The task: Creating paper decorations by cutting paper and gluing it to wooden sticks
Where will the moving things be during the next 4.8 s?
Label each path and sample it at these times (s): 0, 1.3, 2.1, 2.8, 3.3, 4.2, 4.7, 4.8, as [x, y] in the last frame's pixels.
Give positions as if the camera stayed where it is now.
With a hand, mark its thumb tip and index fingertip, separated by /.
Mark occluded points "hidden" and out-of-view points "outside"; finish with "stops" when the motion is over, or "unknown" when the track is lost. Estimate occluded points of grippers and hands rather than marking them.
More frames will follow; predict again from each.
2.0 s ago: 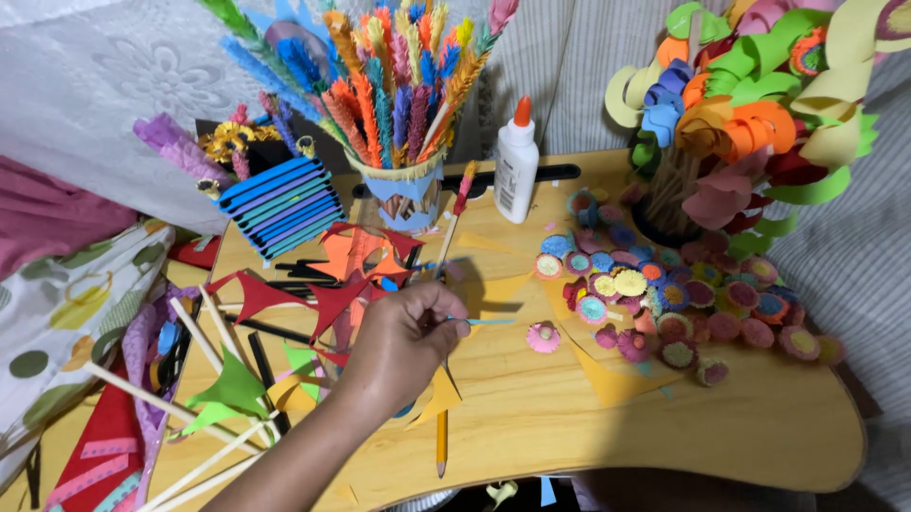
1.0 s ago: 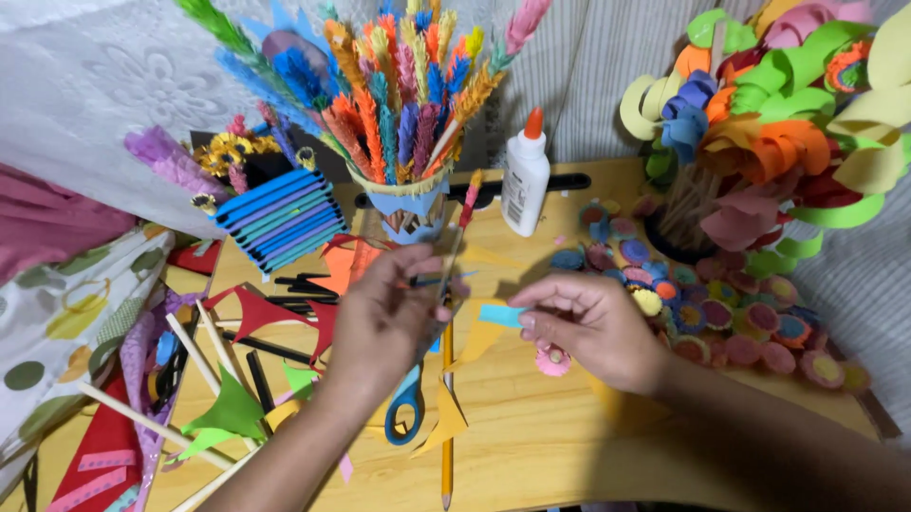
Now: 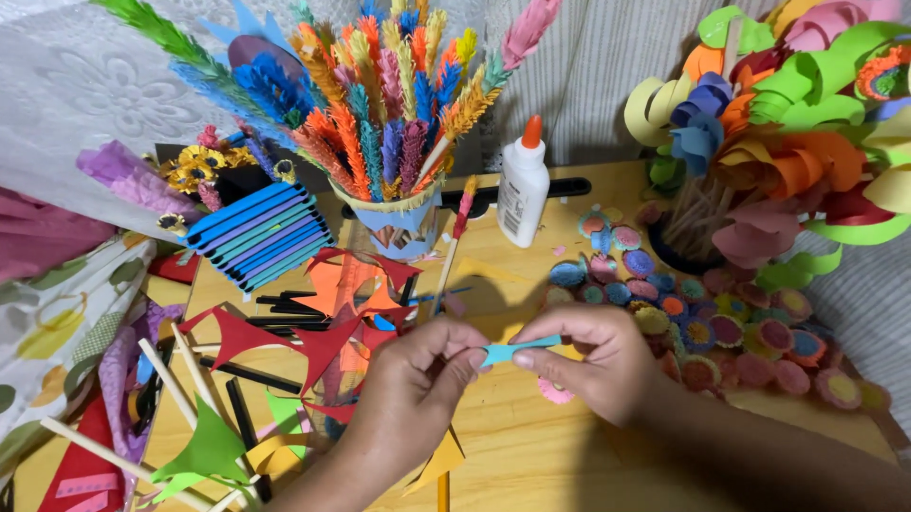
light blue paper strip: [520, 347] [571, 291] [577, 294] [588, 293] [558, 292] [536, 282] stops
blue-handled scissors: hidden [417, 380] [467, 326] [504, 363] [496, 363] [479, 344] stops
large red paper scrap: [292, 343] [325, 327] [321, 353] [340, 354] stops
left hand: [484, 354]/[487, 358] [392, 428]/[379, 389] [436, 387]/[445, 380] [528, 411]/[508, 355] [524, 413]/[498, 369] [500, 394]/[478, 339] [504, 400]/[481, 364] [505, 401]/[484, 361]
right hand: [519, 361]/[512, 351] [573, 294]/[583, 284] [561, 308]/[572, 298] [567, 305]/[562, 277] [541, 307]/[532, 279] [523, 295]/[513, 274] [515, 302]/[516, 283] [516, 301]/[515, 283]

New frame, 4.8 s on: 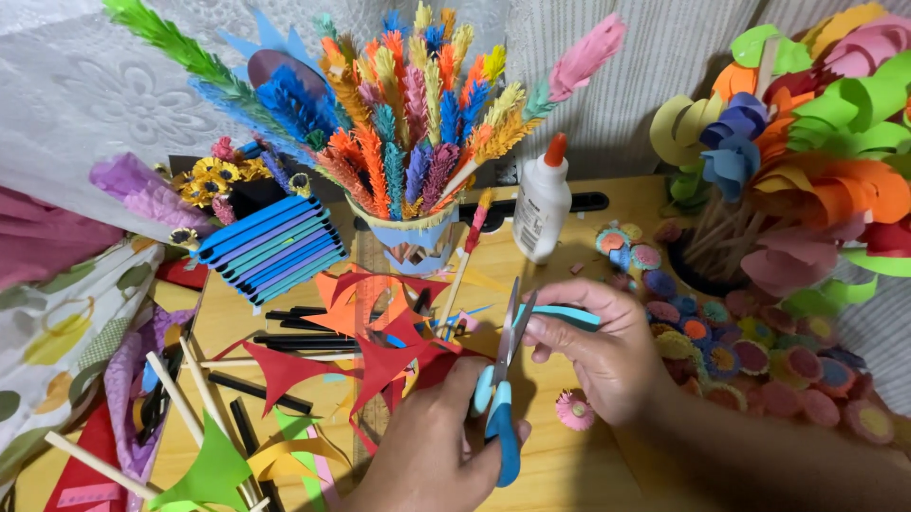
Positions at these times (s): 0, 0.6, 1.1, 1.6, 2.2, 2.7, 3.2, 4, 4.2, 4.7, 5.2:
left hand: [524, 430]/[502, 387] [523, 428]/[505, 388] [518, 430]/[507, 393] [514, 429]/[507, 401] [529, 435]/[506, 402] [524, 428]/[505, 404] [527, 439]/[506, 403] [530, 438]/[513, 402] [526, 434]/[505, 410] [527, 437]/[509, 406] [526, 436]/[510, 401]

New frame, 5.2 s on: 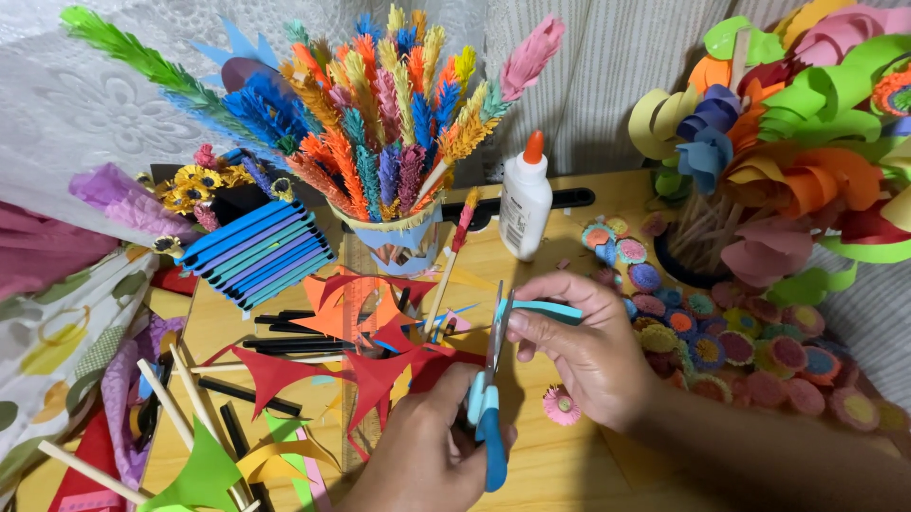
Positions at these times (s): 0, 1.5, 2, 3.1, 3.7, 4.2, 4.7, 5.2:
left hand: [511, 433]/[496, 399] [493, 439]/[495, 412] stops

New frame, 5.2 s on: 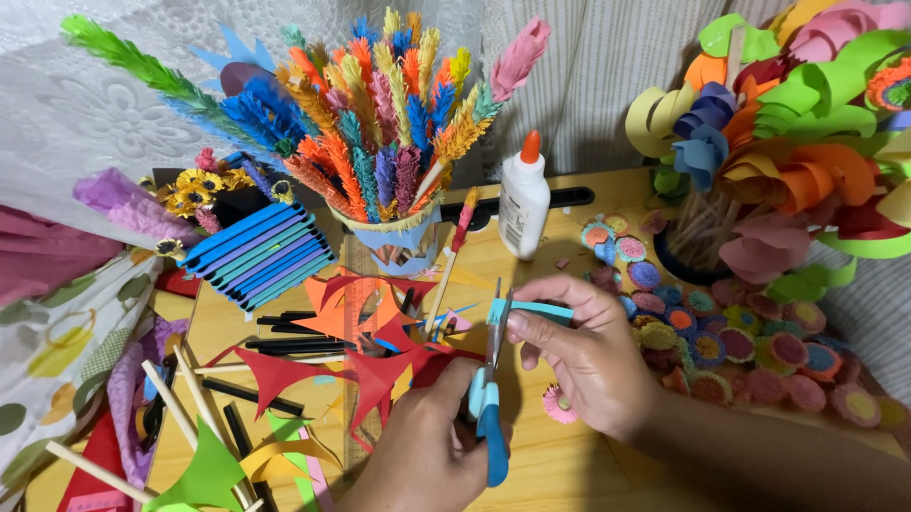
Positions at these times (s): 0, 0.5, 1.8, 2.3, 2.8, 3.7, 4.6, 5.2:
left hand: [495, 434]/[498, 400] [490, 431]/[498, 397] [484, 429]/[479, 406] [482, 429]/[484, 401] [483, 432]/[482, 404] [481, 430]/[479, 408] [483, 432]/[483, 409] [479, 433]/[485, 402]

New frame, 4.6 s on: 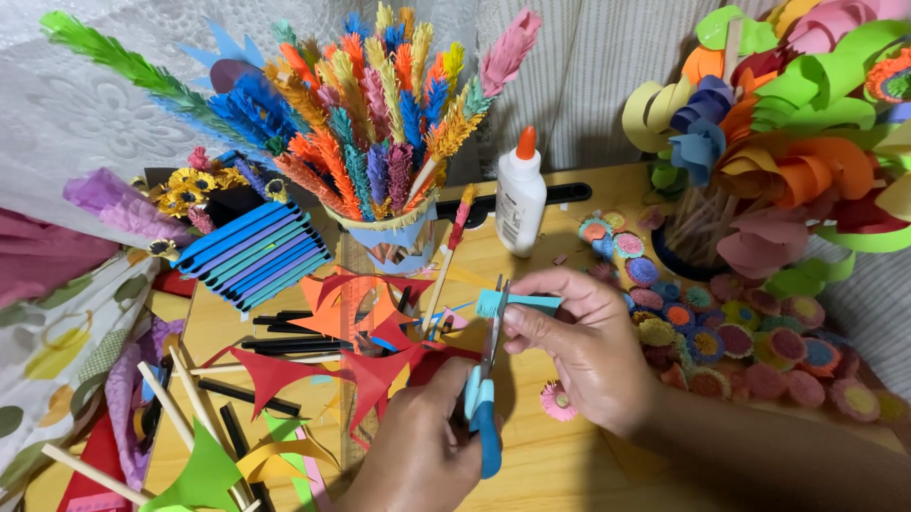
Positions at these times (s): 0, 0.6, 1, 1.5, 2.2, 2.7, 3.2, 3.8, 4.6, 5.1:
left hand: [481, 430]/[481, 406] [478, 431]/[483, 399] [481, 429]/[482, 398] [478, 427]/[482, 398] [488, 428]/[498, 397] [482, 431]/[486, 405] [481, 429]/[494, 398] [479, 425]/[477, 399] [480, 430]/[484, 404] [474, 430]/[486, 398]

